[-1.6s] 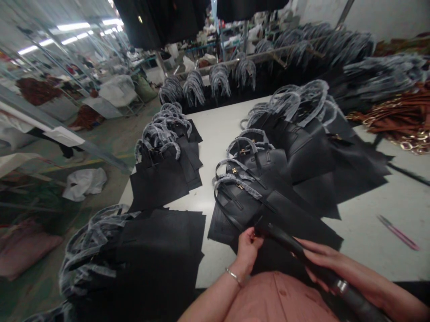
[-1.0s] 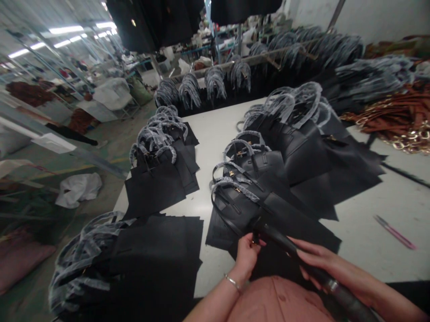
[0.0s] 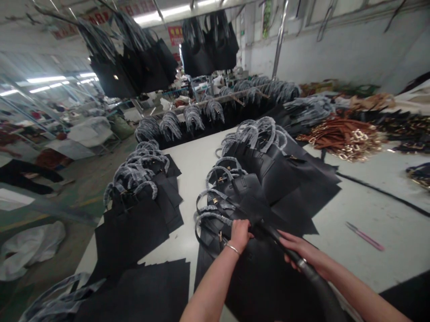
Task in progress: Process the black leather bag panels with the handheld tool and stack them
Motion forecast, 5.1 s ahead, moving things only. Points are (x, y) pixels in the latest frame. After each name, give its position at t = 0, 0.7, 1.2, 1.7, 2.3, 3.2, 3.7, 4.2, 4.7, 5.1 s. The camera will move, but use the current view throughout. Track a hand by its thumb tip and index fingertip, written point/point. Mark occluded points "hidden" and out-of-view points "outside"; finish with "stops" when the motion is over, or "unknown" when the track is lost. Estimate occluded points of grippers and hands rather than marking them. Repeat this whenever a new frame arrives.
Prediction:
black handheld nozzle tool with hose: (286, 246) (282, 236) (339, 256) outside (333, 283) (364, 272) (305, 267) (281, 249) (301, 282) (295, 277)
black leather bag panel with wrapped handles: (259, 273) (259, 265) (275, 263) (283, 276) (278, 273) (283, 262) (277, 262) (272, 262) (276, 256) (275, 253)
left hand: (254, 238)/(249, 228) (254, 238)/(250, 227) (260, 234)/(258, 229) (257, 255)/(259, 261) (257, 242)/(253, 225) (255, 213)/(255, 202) (265, 266)/(263, 259) (260, 264)/(264, 257) (252, 254)/(260, 250) (254, 251)/(255, 248)
right hand: (280, 235)/(277, 230) (274, 228)/(272, 222) unknown

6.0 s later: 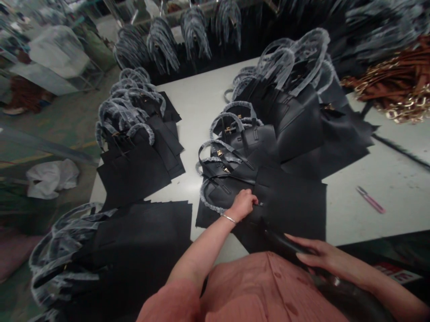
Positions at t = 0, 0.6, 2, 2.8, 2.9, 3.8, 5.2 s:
black handheld nozzle tool with hose: (301, 253) (298, 254) (302, 259) (321, 230) (315, 228) hidden (274, 183)
black leather bag panel with wrapped handles: (278, 209) (277, 212) (277, 212) (276, 220) (274, 214) (151, 182) (136, 181)
left hand: (251, 201)/(257, 204) (255, 215)/(258, 203) (254, 216)/(259, 203) (236, 196)/(234, 176) (232, 194)/(225, 175) (82, 101)/(56, 91) (257, 191)/(256, 181)
right hand: (294, 249)/(284, 233) (298, 253)/(288, 238) (302, 257)/(290, 242) (323, 232)/(319, 218) (319, 235)/(313, 220) unknown

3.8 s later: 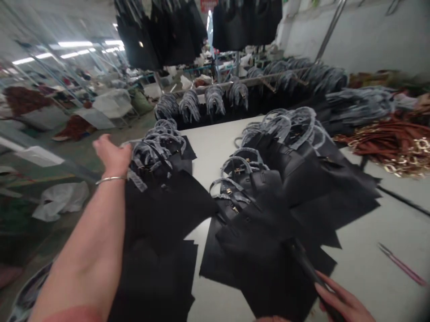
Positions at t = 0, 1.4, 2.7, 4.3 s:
black handheld nozzle tool with hose: hidden (286, 230) (297, 265) (239, 265)
black leather bag panel with wrapped handles: (165, 215) (149, 212) stops
left hand: (136, 148)/(123, 142) (268, 237)/(266, 225) (268, 268)/(271, 256) (276, 274)/(277, 262)

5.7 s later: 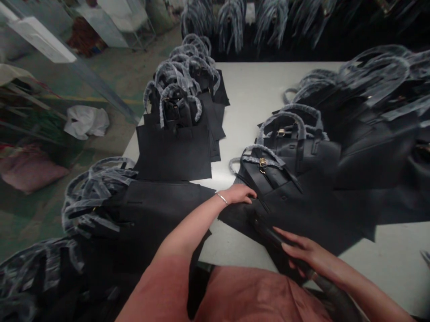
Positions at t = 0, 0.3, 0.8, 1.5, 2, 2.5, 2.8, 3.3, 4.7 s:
black handheld nozzle tool with hose: (281, 245) (268, 233) (270, 234) (250, 231) (260, 244) (363, 284) (413, 310) outside (421, 287)
black leather bag panel with wrapped handles: (290, 218) (290, 217) (291, 217) (287, 213) (281, 215) (297, 222) (284, 216) (292, 217) (305, 221)
left hand: (251, 203)/(255, 200) (254, 204)/(252, 200) (254, 204)/(252, 200) (254, 205)/(252, 200) (253, 204)/(252, 200) (266, 203)/(267, 204) (331, 236)/(340, 237) (356, 231)/(354, 231) (351, 241)/(359, 237)
right hand: (281, 242)/(275, 229) (267, 233)/(263, 221) (269, 233)/(264, 221) (247, 229)/(242, 218) (260, 247)/(251, 230) (372, 287)/(350, 259) (419, 304)/(397, 285) outside outside/(406, 269)

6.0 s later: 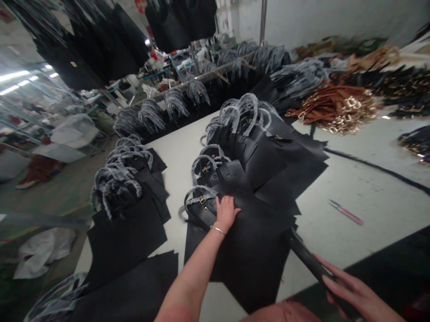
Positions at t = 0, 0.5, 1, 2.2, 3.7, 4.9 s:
black handheld nozzle tool with hose: (317, 268) hidden hidden (302, 237) (275, 250) (276, 275)
black leather bag panel with wrapped handles: (245, 240) (242, 239) (240, 238) (262, 250) (258, 246) (264, 247)
left hand: (239, 208)/(237, 200) (228, 215)/(227, 202) (227, 202)/(229, 202) (257, 234)/(247, 209) (243, 237)/(241, 222) (237, 237)/(240, 221)

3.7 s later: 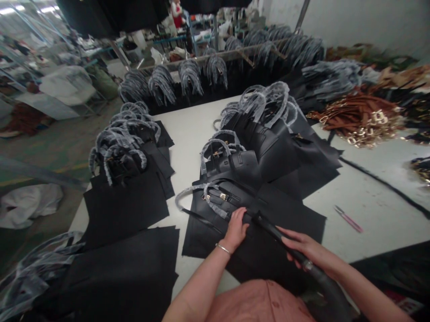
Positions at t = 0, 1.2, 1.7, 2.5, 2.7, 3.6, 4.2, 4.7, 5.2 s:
black handheld nozzle tool with hose: (282, 241) (279, 262) (279, 253) (285, 255) (283, 259) (281, 246) (289, 253) hidden hidden
black leather bag panel with wrapped handles: (262, 234) (268, 236) (263, 230) (265, 230) (268, 232) (268, 228) (264, 230) (249, 224) (156, 199)
left hand: (247, 224)/(248, 210) (242, 224)/(247, 210) (228, 200)/(231, 196) (239, 221)/(241, 224) (243, 227)/(245, 228) (241, 225)/(244, 226) (227, 198)/(228, 190) (211, 189)/(212, 187) (121, 133)/(122, 132)
right hand: (281, 235)/(277, 227) (278, 260)/(272, 248) (278, 252)/(275, 237) (287, 253)/(278, 238) (282, 254)/(273, 242) (283, 247)/(277, 233) (289, 252)/(287, 238) unknown

